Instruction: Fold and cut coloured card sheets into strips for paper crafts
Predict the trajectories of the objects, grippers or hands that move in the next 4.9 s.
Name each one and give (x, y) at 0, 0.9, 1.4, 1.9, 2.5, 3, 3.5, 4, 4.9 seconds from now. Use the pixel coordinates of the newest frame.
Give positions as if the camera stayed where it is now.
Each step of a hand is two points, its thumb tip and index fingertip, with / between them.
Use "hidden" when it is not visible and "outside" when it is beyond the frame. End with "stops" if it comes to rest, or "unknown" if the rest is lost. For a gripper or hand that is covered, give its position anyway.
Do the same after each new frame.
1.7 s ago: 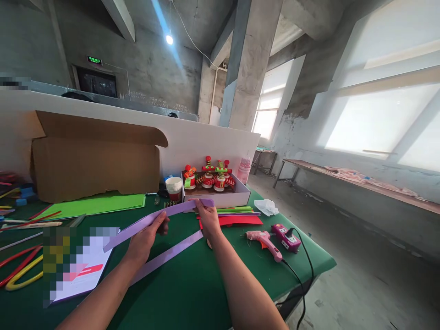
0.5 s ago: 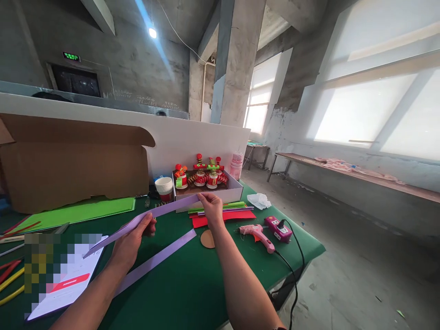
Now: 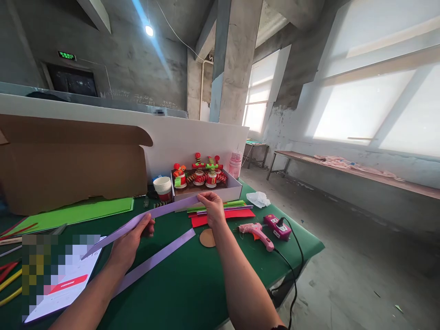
long purple card strip: (148, 214) (147, 214) (149, 217) (156, 214) (171, 204) (177, 201) (177, 209) (179, 201) (202, 206)
left hand: (152, 213)/(153, 218) (148, 212)/(151, 219) (162, 214)/(165, 224) (150, 209)/(155, 218) (145, 207)/(148, 218) (150, 210)/(156, 219) (159, 216)/(160, 227) (144, 211)/(139, 222) (156, 219)/(152, 231)
right hand: (197, 193)/(200, 197) (203, 190)/(202, 193) (160, 212)/(148, 213) (167, 205)/(160, 209) (182, 195)/(175, 200) (173, 202)/(169, 205) (175, 201)/(168, 209) (199, 186)/(194, 194) (232, 185)/(222, 185)

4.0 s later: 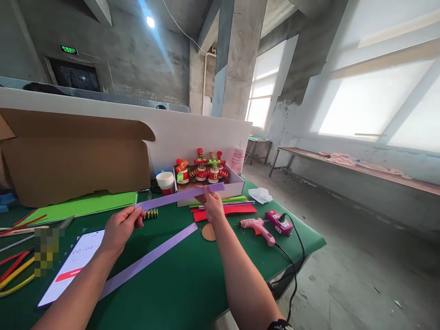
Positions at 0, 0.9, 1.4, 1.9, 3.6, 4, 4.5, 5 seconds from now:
long purple card strip: (181, 195) (210, 201) (220, 206) (223, 201) (208, 203) stops
red card sheets: (230, 210) (230, 210) (230, 210) (230, 210) (230, 210) (230, 210) (209, 213) hidden
left hand: (147, 205)/(143, 216) (159, 212)/(156, 224) (177, 207)/(168, 218) (218, 211)/(213, 207) (202, 219)/(200, 211) (183, 229)/(182, 238) (175, 223)/(173, 234) (175, 223)/(173, 234)
right hand: (202, 181)/(196, 189) (235, 180)/(224, 181) (176, 198)/(169, 191) (171, 205)/(162, 200) (196, 192)/(189, 190) (203, 192)/(198, 191) (222, 215)/(225, 219) unknown

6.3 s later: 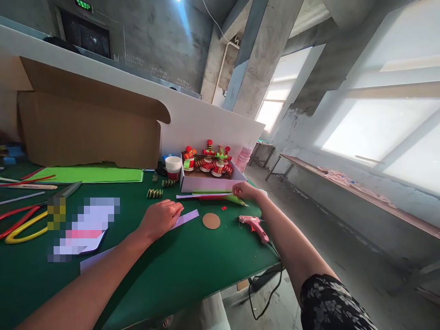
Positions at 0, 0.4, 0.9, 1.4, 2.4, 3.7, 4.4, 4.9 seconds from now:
green card rectangle: (232, 198) (203, 193) (179, 199) (185, 207) (180, 195) (183, 202) (180, 200) (179, 203)
left hand: (182, 208)/(179, 217) (181, 195)/(183, 189) (174, 195)/(177, 196) (183, 215)/(187, 212) (183, 203)/(183, 204) (180, 204)/(182, 198) (173, 195)/(178, 191) (171, 197)/(176, 192)
right hand: (234, 195)/(234, 195) (218, 184)/(221, 184) (198, 182)/(180, 196) (190, 191)/(189, 192) (186, 195)/(183, 191) (185, 202)/(183, 196) (183, 198)/(181, 198) (179, 202)/(180, 193)

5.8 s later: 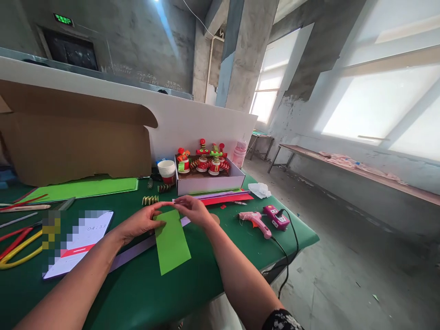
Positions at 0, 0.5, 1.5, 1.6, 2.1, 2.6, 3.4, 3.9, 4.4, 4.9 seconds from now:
long purple card strip: (212, 195) (212, 195) (212, 191) (212, 191) (213, 186) (231, 169) (210, 194) (210, 194) (212, 190) (213, 189)
green card rectangle: (172, 242) (170, 249) (173, 252) stops
red card sheets: (224, 199) (224, 199) (211, 194) (211, 194) (206, 189) (209, 200) stops
left hand: (171, 222)/(175, 205) (169, 224)/(176, 217) (171, 229)/(180, 222) stops
right hand: (175, 205)/(172, 202) (214, 204)/(205, 191) (214, 193)/(208, 192) (216, 192)/(208, 192) (213, 186)/(212, 181) (220, 184)/(219, 183) (209, 196)/(209, 193) (205, 197)/(208, 194) (216, 188)/(214, 189) (218, 190)/(218, 192)

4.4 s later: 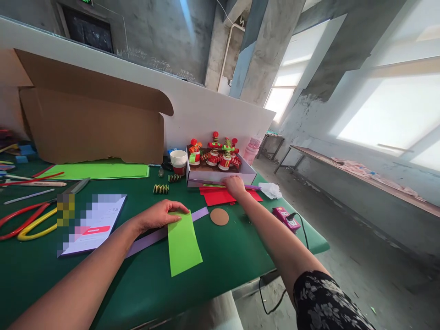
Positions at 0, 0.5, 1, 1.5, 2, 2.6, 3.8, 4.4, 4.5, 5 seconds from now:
long purple card strip: (224, 185) (226, 184) (216, 194) (216, 194) (216, 194) (216, 194) (216, 194) (227, 201) (228, 201) (235, 179)
narrow green card strips: (216, 189) (216, 189) (216, 189) (216, 189) (216, 189) (221, 188) (221, 180) (228, 192) stops
right hand: (226, 184)/(223, 185) (229, 186)/(227, 188) (242, 188)/(238, 189) (249, 191)/(243, 188) (241, 192)/(233, 192) (229, 191)/(228, 193) (229, 180)/(226, 182) (229, 205)/(220, 197) (227, 206)/(219, 200) (231, 179)/(227, 181)

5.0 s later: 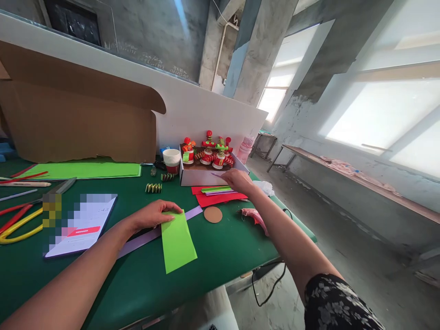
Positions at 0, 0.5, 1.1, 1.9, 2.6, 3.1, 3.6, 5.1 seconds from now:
long purple card strip: (228, 177) (223, 189) (226, 190) stops
green card rectangle: (178, 241) (179, 240) (179, 241) (178, 240) (178, 218) (176, 224) hidden (212, 193)
brown cardboard disc: (213, 214) (213, 214) (213, 214) (213, 214) (212, 214) (212, 213) hidden (193, 243)
left hand: (177, 219)/(184, 216) (177, 220)/(184, 214) (177, 220)/(183, 214) (178, 219)/(185, 212) (172, 203)/(175, 193) (173, 205)/(177, 198) unknown
right hand: (225, 177)/(221, 179) (216, 190)/(212, 186) (215, 200)/(215, 197) (208, 202)/(207, 195) (206, 215)/(204, 213) (203, 219)/(205, 219) (203, 217)/(207, 214) (223, 190)/(216, 199)

